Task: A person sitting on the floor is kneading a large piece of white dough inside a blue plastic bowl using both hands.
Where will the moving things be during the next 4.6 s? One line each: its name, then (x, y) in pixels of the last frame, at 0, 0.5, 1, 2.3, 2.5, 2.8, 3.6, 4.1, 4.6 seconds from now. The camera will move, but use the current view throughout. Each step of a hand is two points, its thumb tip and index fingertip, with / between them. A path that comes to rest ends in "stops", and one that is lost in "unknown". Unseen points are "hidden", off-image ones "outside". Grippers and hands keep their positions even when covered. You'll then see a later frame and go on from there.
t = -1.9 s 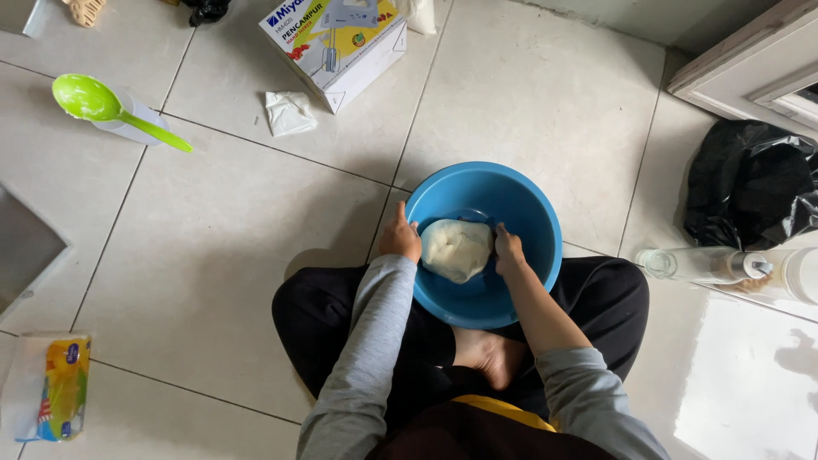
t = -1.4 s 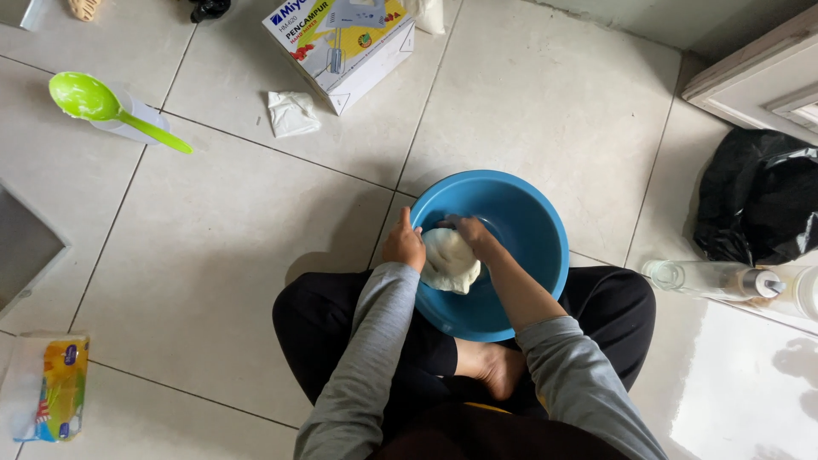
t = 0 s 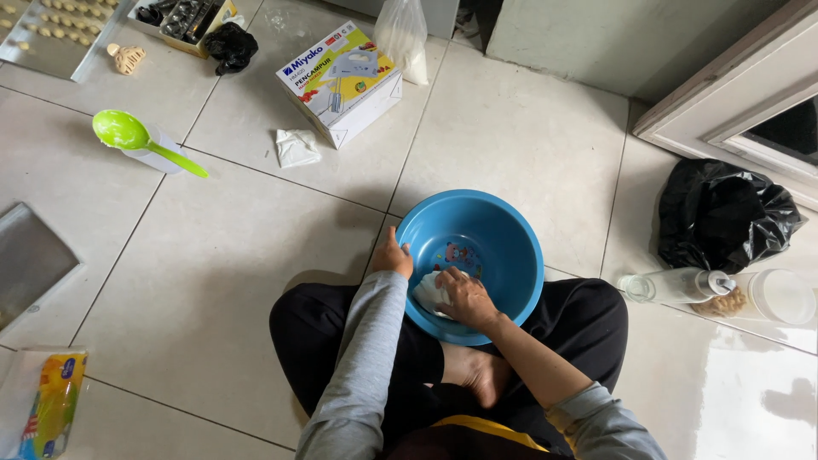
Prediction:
white dough: (441, 294) (448, 296) (445, 292) (466, 285) (474, 287) (470, 275) (451, 275) (450, 266) (437, 268)
right hand: (434, 306)/(439, 288) (434, 300)/(451, 293) (415, 302)/(421, 282) (497, 246)/(495, 261) (514, 256)/(515, 279) (526, 252)/(521, 270) (468, 282)/(468, 279) (463, 234)/(473, 231) (410, 255)/(413, 251)

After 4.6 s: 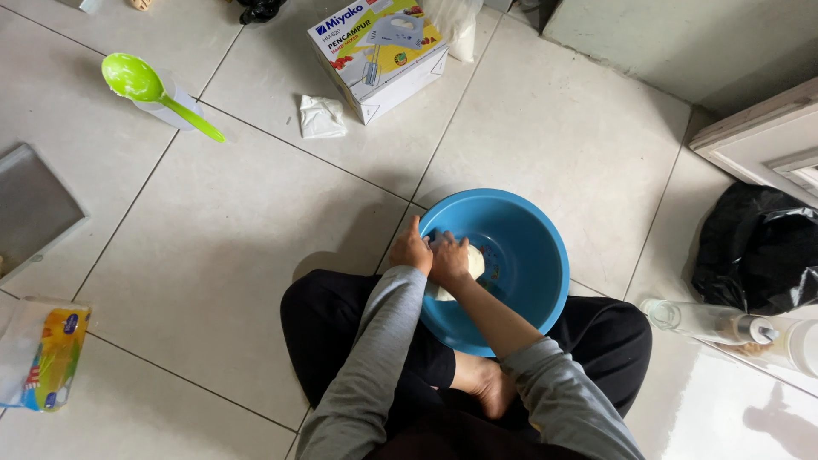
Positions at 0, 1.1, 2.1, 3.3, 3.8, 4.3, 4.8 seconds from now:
white dough: (455, 271) (468, 298) (463, 311) (477, 269) (482, 275) (458, 272) (469, 304)
right hand: (429, 254)/(432, 250) (465, 302)/(472, 269) (457, 314)/(465, 293) (455, 297)/(453, 288) (524, 238)/(515, 234) (448, 226)/(454, 240) (461, 313)/(457, 303)

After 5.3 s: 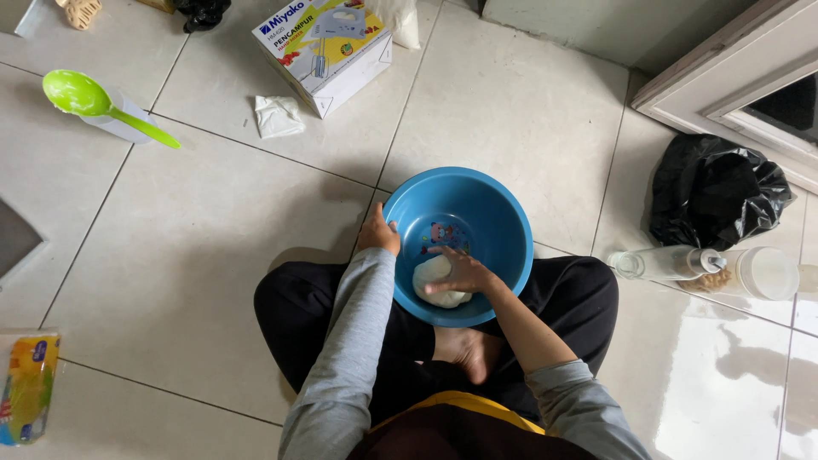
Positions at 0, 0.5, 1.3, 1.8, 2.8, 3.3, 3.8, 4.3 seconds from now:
white dough: (442, 281) (448, 283) (434, 240) (429, 240) (442, 248) (446, 259) (463, 274) (452, 272)
right hand: (424, 284)/(431, 247) (448, 283)/(454, 259) (421, 245)/(443, 216) (415, 249)/(428, 210) (448, 206)/(452, 209) (403, 242)/(415, 247) (446, 283)/(452, 255) (419, 279)/(427, 253)

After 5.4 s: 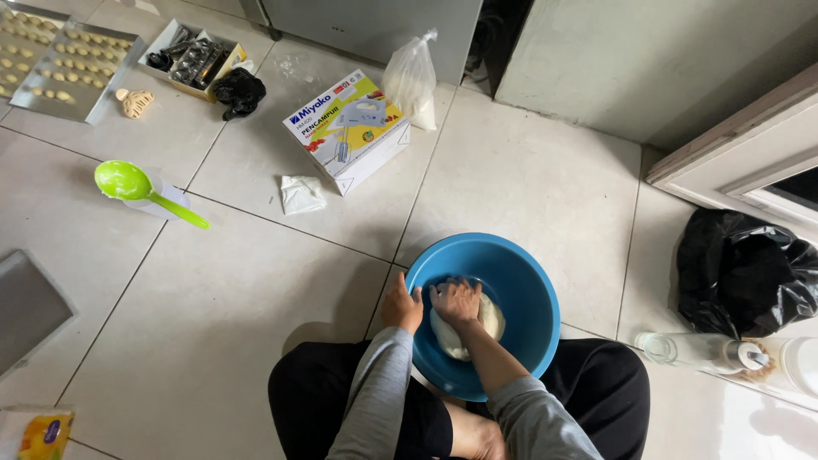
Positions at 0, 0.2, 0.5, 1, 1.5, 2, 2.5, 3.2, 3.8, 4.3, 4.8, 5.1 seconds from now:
white dough: (467, 323) (468, 335) (476, 358) (498, 339) (472, 321) (469, 327) (471, 322) (457, 346) (471, 344) (467, 342) (459, 330) (460, 324)
left hand: (417, 288)/(401, 275) (417, 288)/(403, 273) (419, 287)/(408, 270) (417, 283)/(405, 266) (416, 284)/(404, 269) (416, 284)/(402, 268) (422, 285)/(409, 269) (419, 284)/(409, 269) (421, 279)/(407, 267) (431, 271)/(413, 263) (423, 281)/(412, 266) (421, 284)/(411, 268)
right hand: (427, 286)/(450, 291) (428, 299)/(451, 301) (461, 321)/(465, 335) (564, 316)/(554, 335) (476, 293)/(481, 293) (461, 317)/(460, 299) (486, 266)/(475, 283) (443, 348)/(448, 342) (443, 360)/(453, 326) (430, 342)/(434, 325) (425, 305)/(433, 302) (428, 285)/(436, 292)

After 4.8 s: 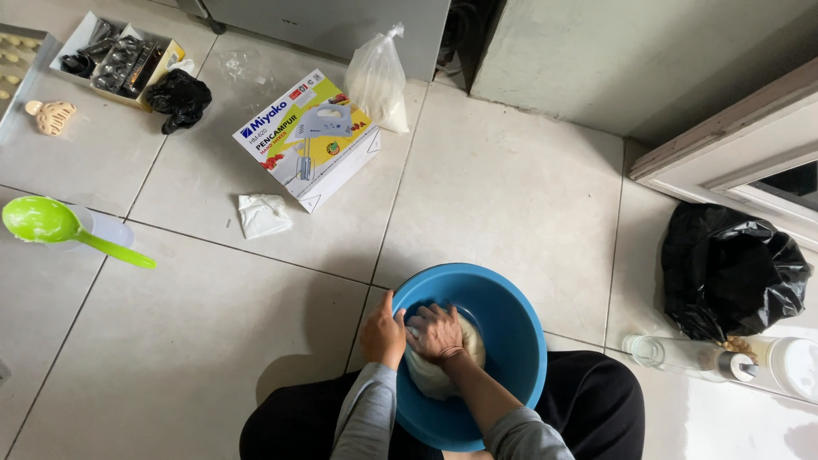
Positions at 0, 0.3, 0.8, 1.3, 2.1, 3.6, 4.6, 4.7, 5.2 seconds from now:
white dough: (444, 356) (445, 351) (450, 359) (470, 391) (495, 353) (442, 341) (457, 373) (457, 363) (457, 348)
blue plastic bowl: (463, 355) (464, 354) (468, 349) (468, 344) (470, 338) (473, 346) (473, 337) (474, 338) (482, 345)
right hand: (406, 331)/(415, 328) (408, 312)/(418, 316) (410, 336)/(420, 324) (467, 395)/(471, 382) (549, 359)/(545, 342) (443, 343)/(448, 333) (482, 392)/(472, 374) (492, 352)/(487, 337) (471, 300)/(465, 308)

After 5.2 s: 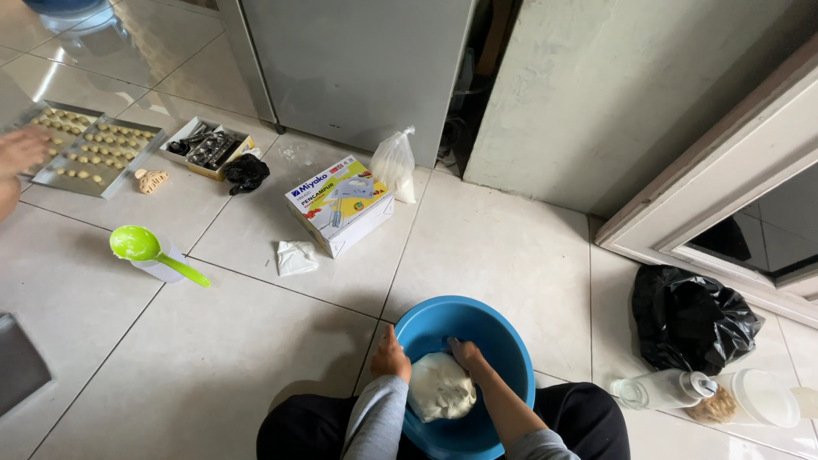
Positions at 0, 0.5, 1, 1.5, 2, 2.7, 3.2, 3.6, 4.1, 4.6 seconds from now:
white dough: (441, 387) (432, 393) (436, 404) (437, 406) (444, 409) (460, 383) (448, 369) (442, 367) (447, 365) (453, 383)
blue plastic bowl: (461, 377) (458, 373) (456, 374) (458, 376) (457, 373) (444, 362) (450, 370) (452, 367) (453, 374) (457, 372)
left hand: (395, 348)/(392, 334) (393, 346)/(389, 331) (392, 345)/(388, 328) (396, 342)/(387, 328) (393, 343)/(385, 326) (383, 337)/(372, 320) (399, 327)/(388, 312) (395, 330)/(386, 313) (397, 336)/(384, 322) (397, 339)/(382, 324)
right hand: (452, 340)/(448, 350) (412, 353)/(415, 356) (423, 402)/(432, 398) (400, 387)/(407, 375) (406, 401)/(423, 401) (465, 400)/(440, 376) (415, 388)/(420, 362) (403, 354)/(416, 349) (416, 337)/(423, 345) (447, 394)/(428, 374)

